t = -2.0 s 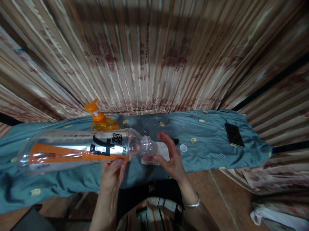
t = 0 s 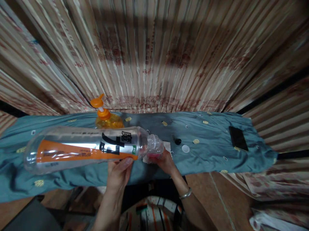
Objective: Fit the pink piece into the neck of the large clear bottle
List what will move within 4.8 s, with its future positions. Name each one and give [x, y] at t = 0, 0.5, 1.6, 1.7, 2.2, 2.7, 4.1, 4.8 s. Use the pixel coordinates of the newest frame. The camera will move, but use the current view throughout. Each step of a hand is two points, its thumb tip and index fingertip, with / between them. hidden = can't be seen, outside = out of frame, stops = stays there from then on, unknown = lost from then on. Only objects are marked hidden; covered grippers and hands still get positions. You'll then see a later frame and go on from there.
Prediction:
right hand: [148, 157]/[152, 144] [149, 160]/[160, 141] [150, 157]/[155, 146] [150, 157]/[155, 146] [149, 159]/[155, 146] [149, 158]/[157, 145] [149, 157]/[156, 142] [147, 158]/[155, 142]

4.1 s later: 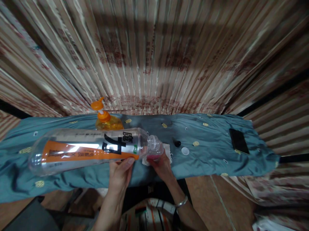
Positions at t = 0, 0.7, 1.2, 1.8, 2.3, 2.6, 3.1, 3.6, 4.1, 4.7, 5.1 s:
left hand: [136, 155]/[126, 139] [135, 155]/[125, 139] [134, 155]/[123, 138] [135, 154]/[120, 138] [130, 157]/[121, 150] [123, 158]/[119, 156] [125, 157]/[120, 151] [126, 155]/[119, 141] [129, 156]/[118, 140] [128, 157]/[119, 156] [129, 156]/[120, 152]
right hand: [148, 159]/[156, 144] [147, 160]/[155, 144] [154, 154]/[164, 130] [147, 151]/[148, 136] [148, 152]/[149, 137] [148, 152]/[149, 137] [148, 151]/[150, 136] [148, 152]/[150, 136] [148, 153]/[154, 131] [148, 166]/[159, 144] [149, 161]/[155, 148]

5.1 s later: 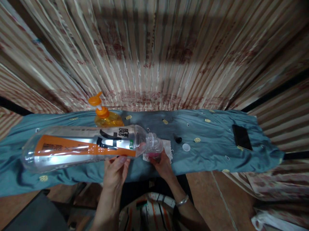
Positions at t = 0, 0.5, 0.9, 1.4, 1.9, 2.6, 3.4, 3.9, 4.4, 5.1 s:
left hand: [127, 153]/[118, 149] [129, 153]/[121, 141] [129, 153]/[122, 141] [131, 153]/[118, 134] [129, 154]/[116, 139] [128, 155]/[116, 141] [127, 154]/[120, 141] [128, 153]/[119, 141] [129, 154]/[117, 143] [133, 152]/[118, 140]

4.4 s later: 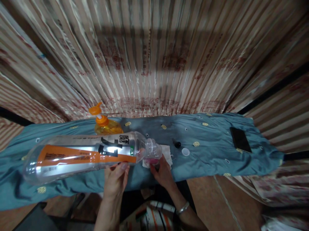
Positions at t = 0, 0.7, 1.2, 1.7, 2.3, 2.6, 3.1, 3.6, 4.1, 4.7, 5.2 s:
left hand: [128, 160]/[116, 150] [132, 158]/[117, 146] [133, 159]/[117, 142] [129, 159]/[117, 144] [130, 158]/[116, 144] [130, 159]/[117, 145] [133, 159]/[119, 146] [132, 160]/[117, 148] [130, 159]/[118, 149] [133, 159]/[117, 144] [132, 160]/[118, 145]

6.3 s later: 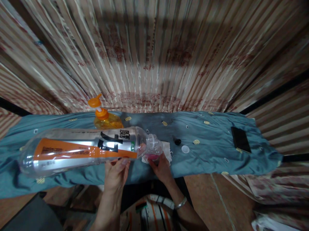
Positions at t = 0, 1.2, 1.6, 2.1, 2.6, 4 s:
large clear bottle with orange label: [84, 149] [83, 148] [81, 150] [78, 152] [75, 153] [75, 153]
left hand: [130, 155]/[119, 138] [130, 155]/[120, 140] [130, 156]/[117, 138] [127, 156]/[117, 156] [125, 157]/[115, 157] [129, 156]/[115, 139]

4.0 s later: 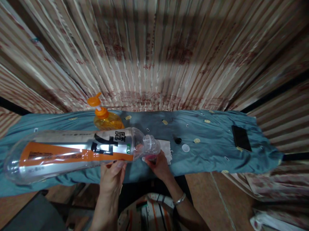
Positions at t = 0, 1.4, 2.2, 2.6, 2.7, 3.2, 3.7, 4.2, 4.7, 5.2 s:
white paper tissue: [165, 148] [165, 148] [162, 155] [162, 153] [162, 153] [162, 153] [162, 153] [162, 152] [157, 158] [144, 160]
left hand: [129, 156]/[115, 139] [125, 156]/[115, 146] [125, 158]/[114, 140] [125, 158]/[113, 143] [125, 157]/[114, 146] [125, 158]/[114, 138] [125, 158]/[112, 142] [125, 158]/[115, 154] [125, 157]/[115, 145] [125, 157]/[116, 147]
right hand: [145, 159]/[150, 147] [165, 154]/[165, 146] [164, 142]/[163, 145] [167, 142]/[166, 135] [166, 147]/[165, 137] [142, 163]/[159, 141] [152, 163]/[166, 145] [165, 153]/[167, 145] [160, 151]/[164, 139] [146, 159]/[156, 142]

